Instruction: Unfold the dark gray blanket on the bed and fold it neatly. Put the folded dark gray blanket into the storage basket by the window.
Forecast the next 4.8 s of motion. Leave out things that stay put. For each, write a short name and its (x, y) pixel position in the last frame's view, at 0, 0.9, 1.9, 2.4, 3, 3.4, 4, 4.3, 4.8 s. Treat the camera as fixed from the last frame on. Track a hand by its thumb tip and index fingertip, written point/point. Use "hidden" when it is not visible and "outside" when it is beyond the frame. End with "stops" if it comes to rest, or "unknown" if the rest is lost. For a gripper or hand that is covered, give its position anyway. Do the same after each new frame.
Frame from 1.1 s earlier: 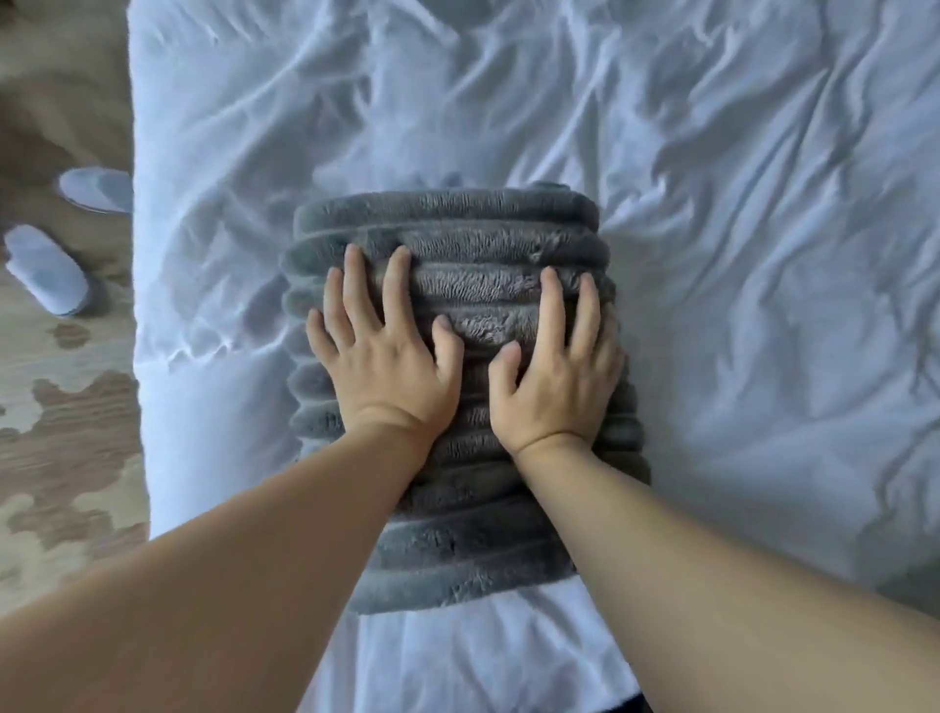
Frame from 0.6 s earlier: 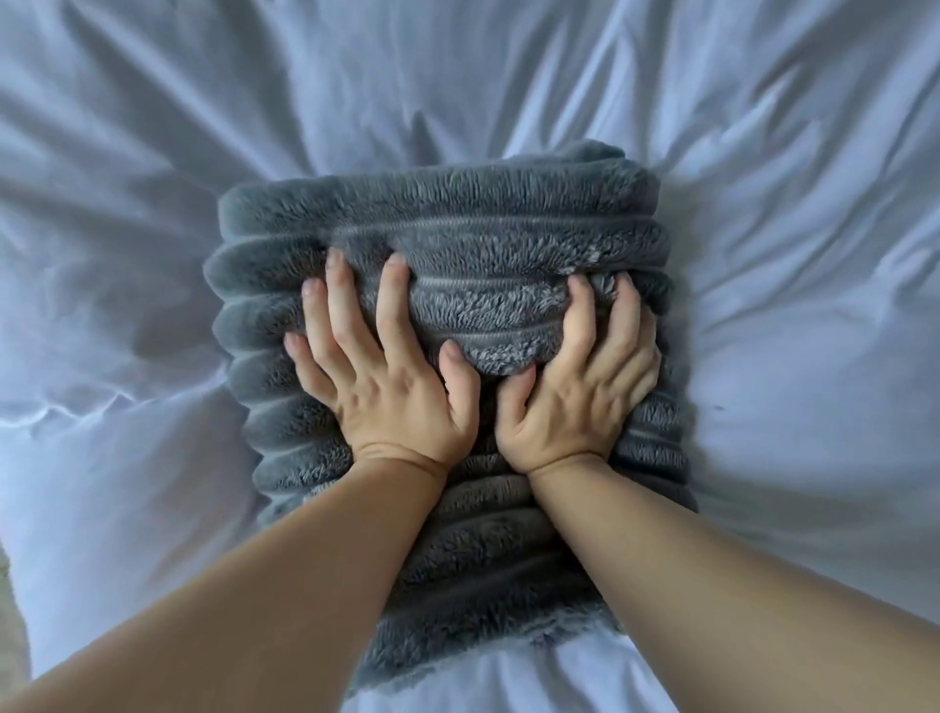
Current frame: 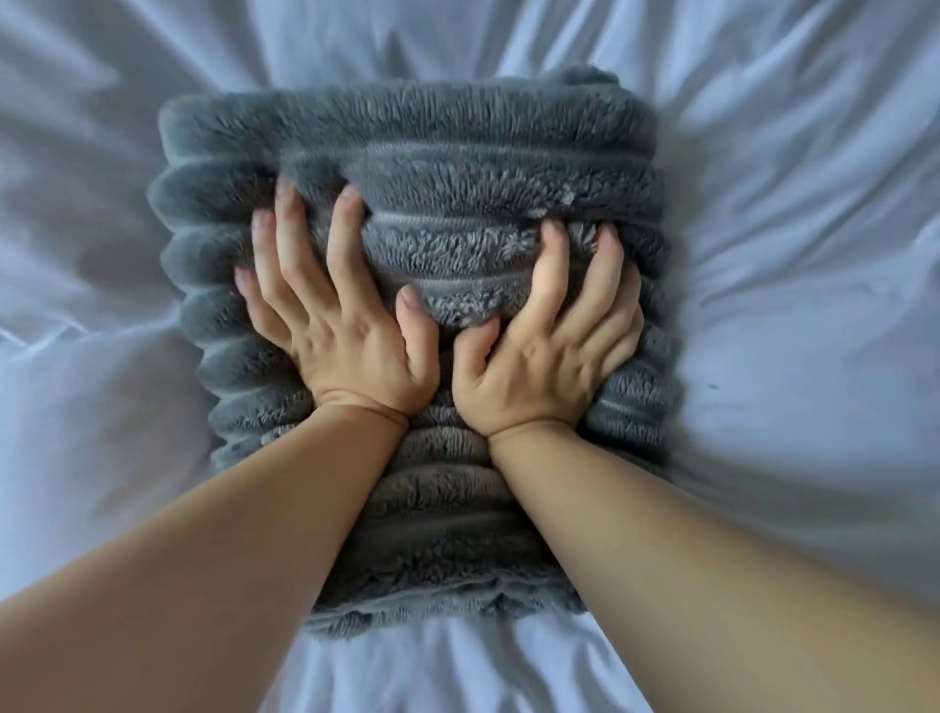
dark gray ribbed blanket: (426, 350) (293, 540) (455, 393) (406, 425) (369, 437) (373, 462) hidden hidden hidden
left hand: (409, 271)/(335, 183) (270, 202)/outside (489, 231)/(532, 140) (481, 211)/(543, 112) (378, 206)/(462, 204) (469, 186)/(440, 229) unknown
right hand: (493, 300)/(558, 219) (703, 591)/(879, 545) (596, 504)/(675, 504) (585, 538)/(694, 535) (507, 662)/(492, 571) (570, 707)/(512, 584) unknown

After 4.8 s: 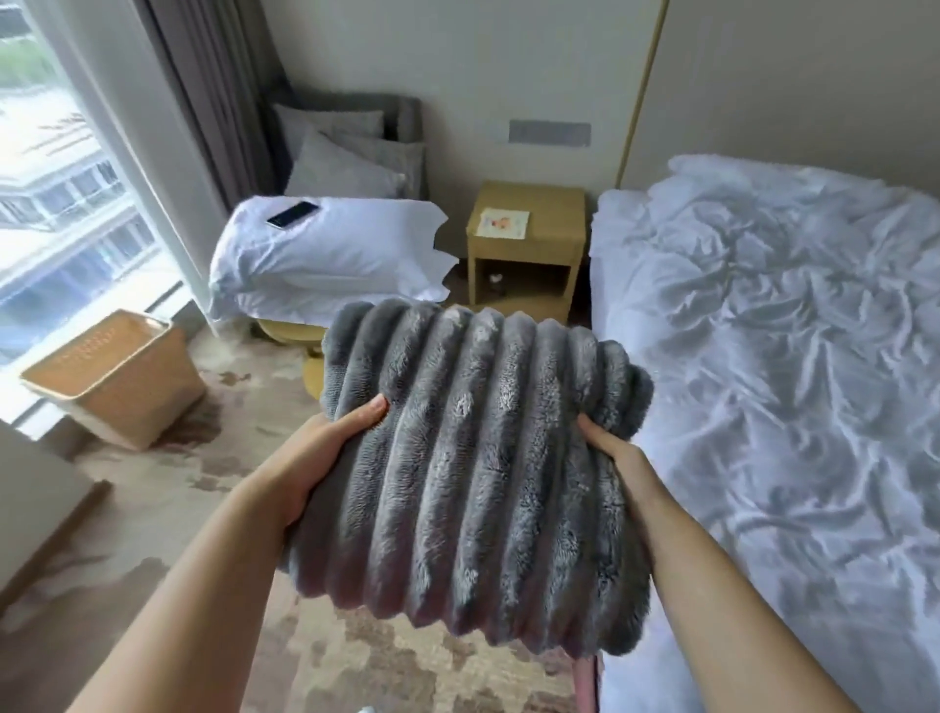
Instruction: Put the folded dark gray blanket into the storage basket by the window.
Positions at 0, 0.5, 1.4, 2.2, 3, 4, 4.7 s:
dark gray ribbed blanket: (470, 473) (214, 435) (29, 309) (17, 241) (67, 311) (124, 375) (122, 368)
left hand: (391, 406)/(401, 416) (108, 389)/(153, 392) outside outside (28, 325)/(31, 341) (96, 388)/(89, 391) (112, 367)/(98, 370)
right hand: (572, 417)/(550, 420) (316, 368)/(299, 380) (72, 268)/(68, 277) (57, 214)/(52, 214) (71, 288)/(86, 303) (135, 359)/(144, 364) (126, 362)/(124, 359)

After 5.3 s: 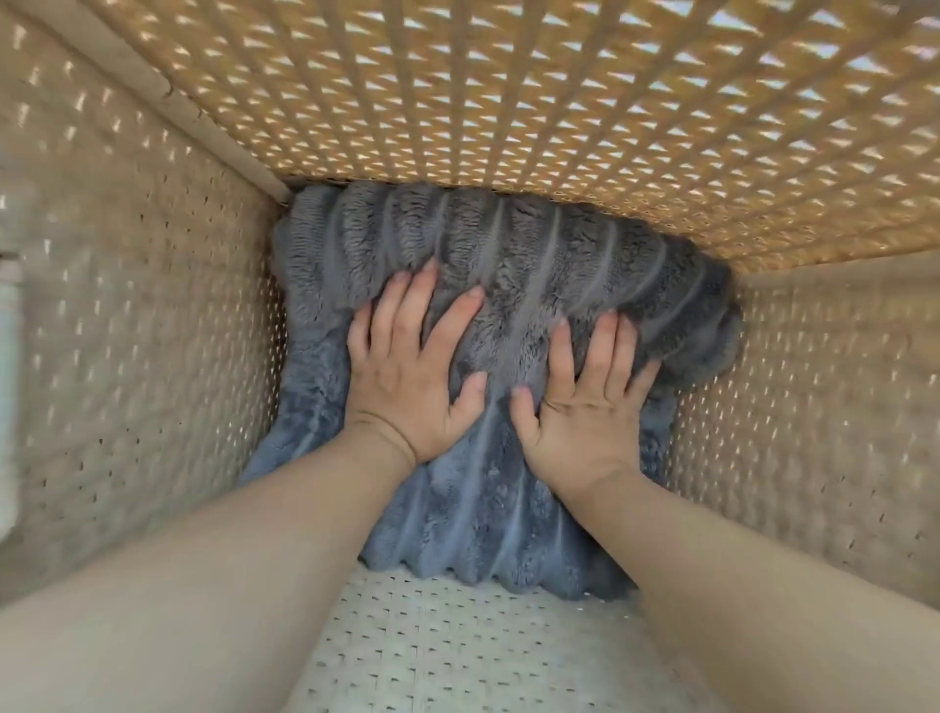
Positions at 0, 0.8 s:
dark gray ribbed blanket: (496, 388) (496, 528)
left hand: (477, 362)/(464, 281) (462, 567)/(346, 535)
right hand: (520, 383)/(561, 312) (496, 628)/(612, 595)

